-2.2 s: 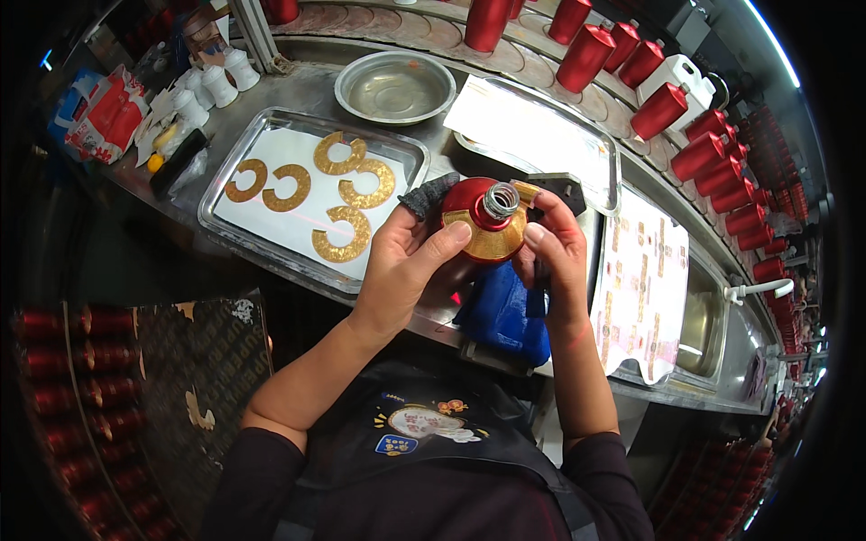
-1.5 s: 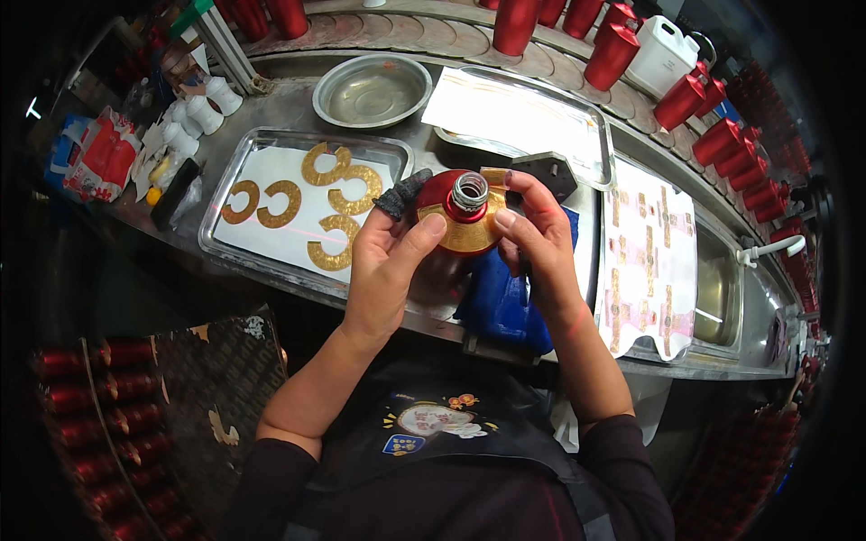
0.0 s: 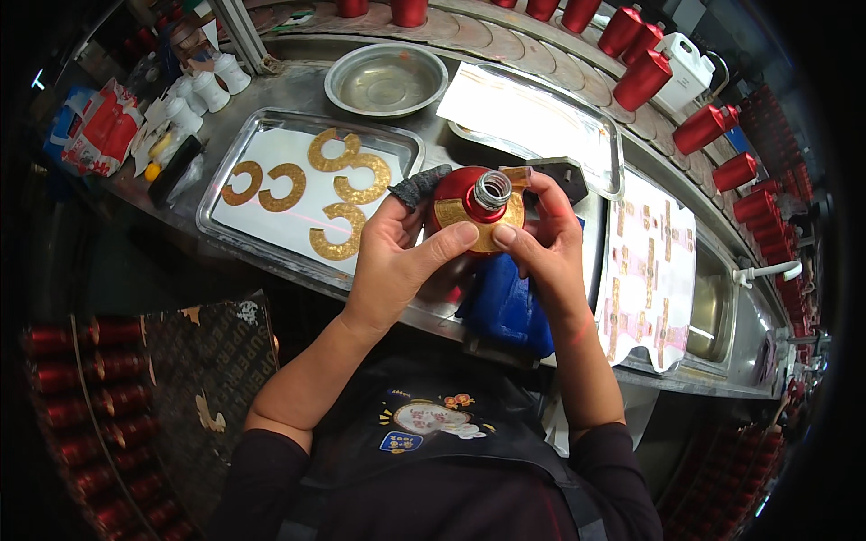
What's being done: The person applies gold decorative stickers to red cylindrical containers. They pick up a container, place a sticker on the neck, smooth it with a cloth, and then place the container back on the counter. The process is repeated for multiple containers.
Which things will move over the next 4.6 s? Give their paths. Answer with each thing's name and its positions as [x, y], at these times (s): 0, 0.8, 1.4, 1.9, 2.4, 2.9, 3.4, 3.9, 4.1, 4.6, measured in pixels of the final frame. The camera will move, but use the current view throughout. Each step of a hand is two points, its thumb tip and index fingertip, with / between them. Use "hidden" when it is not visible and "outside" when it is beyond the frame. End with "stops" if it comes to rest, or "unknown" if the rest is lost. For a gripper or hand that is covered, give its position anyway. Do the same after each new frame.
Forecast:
red metallic bottle: [470, 227] [470, 228] [467, 225] [461, 228] [466, 235] [463, 249] [463, 245] [449, 252] stops
gold C-shaped sticker: [484, 234] [481, 237] [480, 232] [474, 221] [463, 239] [462, 258] [468, 262] [464, 262] stops
left hand: [470, 227]/[458, 183] [462, 234]/[437, 180] [474, 277]/[454, 238] [497, 279]/[472, 223] [486, 274]/[455, 171] [481, 295]/[470, 196] [482, 250]/[472, 179] [462, 271]/[457, 203] [467, 265]/[458, 207] [469, 263]/[458, 210]
right hand: [496, 232]/[510, 177] [502, 221]/[507, 174] [497, 220]/[506, 176] [511, 189]/[504, 170] [505, 204]/[506, 175] [503, 221]/[505, 192] [500, 230]/[505, 205] [489, 264]/[492, 225] [483, 263]/[489, 220] [477, 250]/[487, 217]

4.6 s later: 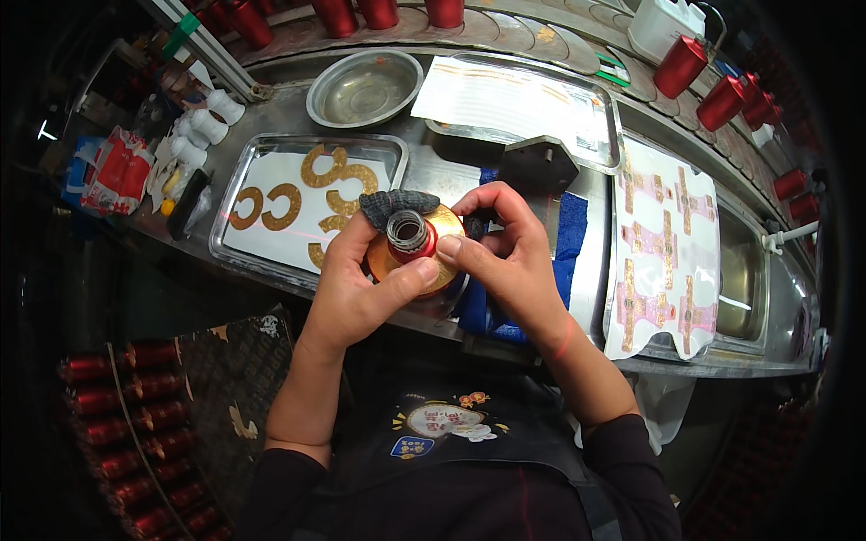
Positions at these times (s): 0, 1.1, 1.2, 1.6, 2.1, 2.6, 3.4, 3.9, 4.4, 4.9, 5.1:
red metallic bottle: [418, 254] [423, 254] [423, 254] [423, 254] [425, 255] [436, 255] [440, 247] stops
gold C-shaped sticker: [430, 268] [421, 272] [417, 273] [420, 273] [424, 270] [434, 265] [443, 252] [443, 257] [428, 256] [447, 254] [459, 251]
dark blue scraper: [479, 227] [501, 295] [491, 300] [506, 201] [496, 251] [487, 272] [493, 253] [483, 267] [479, 259] [453, 283] [477, 293]
left hand: [431, 264]/[422, 210] [445, 307]/[411, 194] [443, 311]/[413, 198] [437, 309]/[417, 204] [445, 303]/[421, 210] [465, 295]/[431, 214] [460, 289]/[432, 187] [474, 279]/[434, 200] [471, 298]/[431, 202] [474, 274]/[414, 215] [479, 281]/[420, 224]
right hand: [444, 249]/[457, 213] [493, 265]/[507, 224] [478, 285]/[497, 245] [475, 179]/[488, 159] [499, 264]/[491, 259] [475, 308]/[465, 306] [478, 271]/[473, 266] [467, 285]/[460, 285] [466, 289]/[461, 278] [441, 314]/[425, 309] [469, 307]/[458, 300]

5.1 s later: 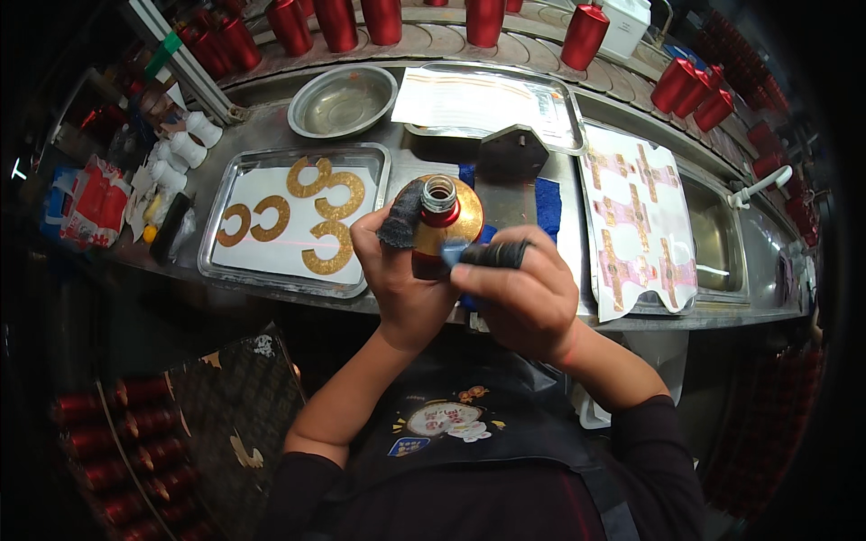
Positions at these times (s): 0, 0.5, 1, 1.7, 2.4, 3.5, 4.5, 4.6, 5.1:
red metallic bottle: [441, 227] [431, 232] [440, 232] [430, 229] [443, 216] [502, 247] [516, 230] stops
gold C-shaped sticker: [455, 230] [430, 254] [443, 256] [442, 253] [452, 219] hidden hidden hidden [516, 162]
dark blue scraper: [483, 254] [489, 198] [506, 213] [425, 132] [470, 274] [552, 290] [570, 317] [574, 315] [589, 274]
left hand: [476, 257]/[417, 208] [447, 281]/[421, 193] [470, 295]/[418, 188] [455, 293]/[411, 185] [481, 250]/[420, 193] [502, 211]/[478, 182] [461, 145]/[429, 145] [441, 126]/[412, 129] [395, 89]/[374, 79]
right hand: [476, 272]/[469, 259] [474, 191]/[478, 176] [490, 199]/[497, 183] [405, 152]/[406, 139] [474, 283]/[462, 279] [503, 330]/[542, 254] [534, 323]/[552, 257] [538, 321]/[555, 258] [568, 294]/[582, 244]

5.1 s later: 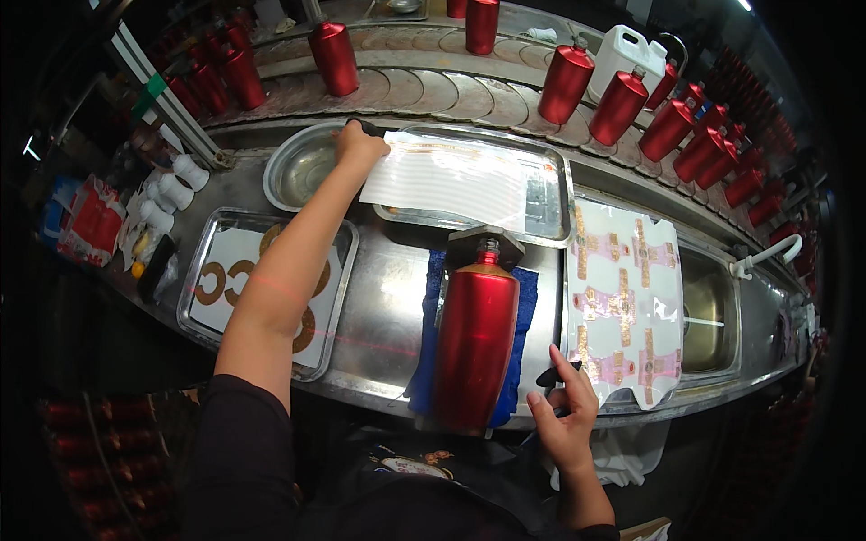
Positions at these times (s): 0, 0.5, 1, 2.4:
dark blue scraper: [556, 380] [594, 272] [543, 459] [542, 451]
left hand: [383, 147]/[362, 133] [566, 191]/[555, 160] [456, 407]/[437, 372] [458, 395]/[431, 324]
right hand: [531, 398]/[554, 348] [573, 226]/[576, 179] [524, 412]/[526, 413] [525, 407]/[526, 414]

